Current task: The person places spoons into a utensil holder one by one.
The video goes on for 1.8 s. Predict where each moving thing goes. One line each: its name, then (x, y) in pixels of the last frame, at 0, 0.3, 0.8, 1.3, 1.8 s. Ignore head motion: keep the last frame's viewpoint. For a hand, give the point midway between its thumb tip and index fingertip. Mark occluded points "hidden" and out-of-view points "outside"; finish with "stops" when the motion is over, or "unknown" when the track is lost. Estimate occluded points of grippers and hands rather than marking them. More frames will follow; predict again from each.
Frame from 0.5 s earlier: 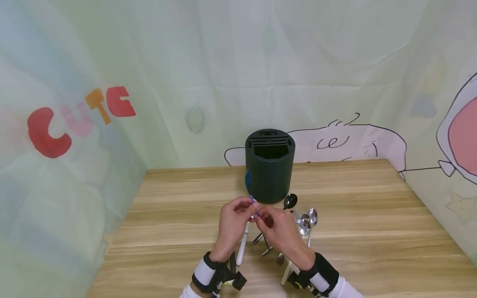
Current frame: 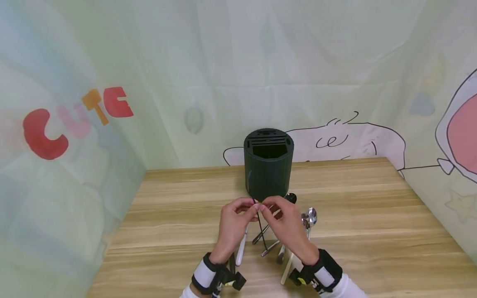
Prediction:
metallic blue spoon: (258, 214) (261, 215) (263, 214) (268, 207) (267, 177)
left hand: (249, 204) (254, 206) (257, 207) (261, 198) (259, 172)
right hand: (252, 206) (253, 203) (253, 202) (259, 192) (259, 166)

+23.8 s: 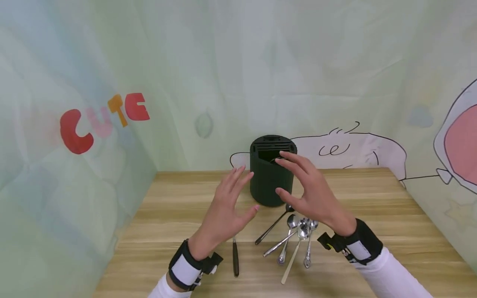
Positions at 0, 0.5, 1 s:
slim silver spoon: (285, 239) (285, 239) (293, 232)
left hand: (247, 190) (268, 217) (284, 231)
right hand: (267, 176) (279, 205) (288, 221)

